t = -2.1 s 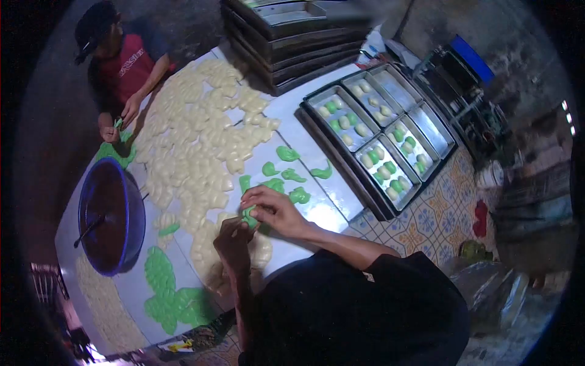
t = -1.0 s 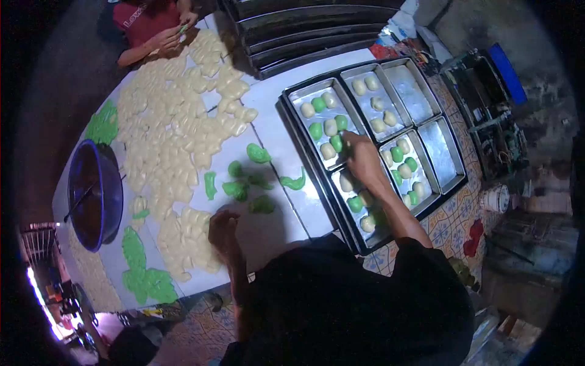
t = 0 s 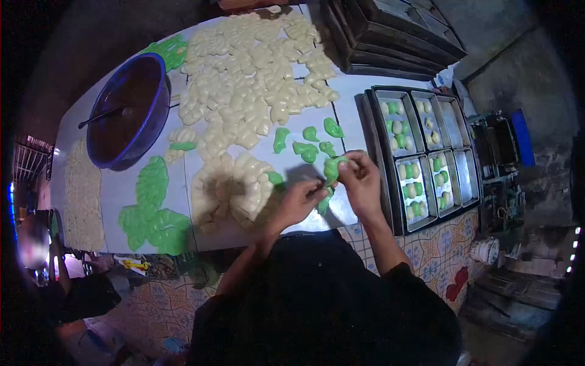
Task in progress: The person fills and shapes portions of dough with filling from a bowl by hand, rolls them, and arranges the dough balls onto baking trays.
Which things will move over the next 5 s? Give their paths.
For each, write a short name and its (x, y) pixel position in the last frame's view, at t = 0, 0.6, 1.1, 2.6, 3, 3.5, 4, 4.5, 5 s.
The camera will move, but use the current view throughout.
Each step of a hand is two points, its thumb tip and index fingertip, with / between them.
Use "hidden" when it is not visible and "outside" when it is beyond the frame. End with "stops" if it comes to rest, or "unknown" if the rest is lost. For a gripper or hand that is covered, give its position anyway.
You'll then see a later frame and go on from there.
green dough piece: (333, 170) (274, 184) (248, 176) (255, 157) (345, 183) (438, 123) (426, 121) (433, 123) (433, 123)
green dough piece: (324, 205) (324, 205) (324, 205) (324, 205) (324, 205) (324, 205) (324, 205) (352, 165) (177, 187)
left hand: (326, 191)/(325, 179) (256, 183)/(267, 176) (241, 176)/(237, 169) (256, 163)/(250, 146) (347, 172)/(343, 171) (377, 147)/(365, 133) (329, 159)/(326, 156) (307, 178)/(309, 170) (233, 176)/(232, 169)
right hand: (344, 161)/(344, 156) (277, 200)/(271, 180) (234, 158)/(230, 155) (266, 155)/(261, 144) (355, 171)/(358, 154) (443, 128)/(444, 120) (427, 125)/(430, 115) (335, 176)/(335, 165) (222, 168)/(216, 159)

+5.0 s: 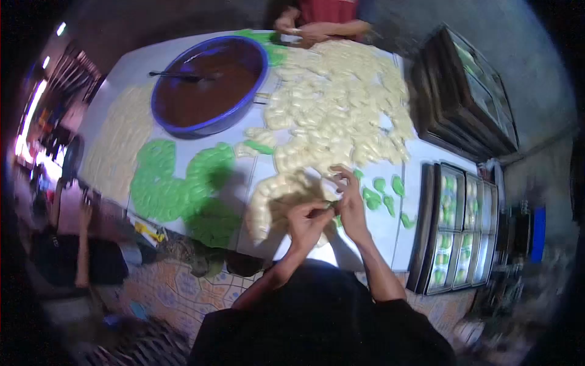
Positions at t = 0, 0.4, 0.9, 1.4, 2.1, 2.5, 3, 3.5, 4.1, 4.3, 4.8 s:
green dough piece: (336, 216) (247, 92) (279, 145) (349, 206) (466, 230) (474, 217) stops
green dough piece: (408, 221) (408, 221) (408, 221) (408, 221) (408, 221) (408, 221) (408, 221) (405, 223) (339, 206) (321, 153) (237, 103)
left hand: (325, 205)/(327, 197) (215, 83)/(240, 85) (243, 103)/(269, 121) (348, 205)/(347, 198) (438, 238)/(450, 218) (432, 222)/(431, 221) (394, 223)/(390, 217) (376, 230)/(378, 225) (324, 202)/(333, 198) (244, 148)/(301, 130) (240, 85)/(233, 102)
right hand: (332, 198)/(320, 184) (307, 162)/(306, 137) (301, 160)/(299, 149) (362, 202)/(364, 194) (469, 231)/(470, 222) (478, 224)/(480, 213) (473, 217)/(477, 208) (409, 229)/(409, 220) (336, 208)/(326, 187) (335, 182)/(317, 157) (312, 160)/(315, 148)

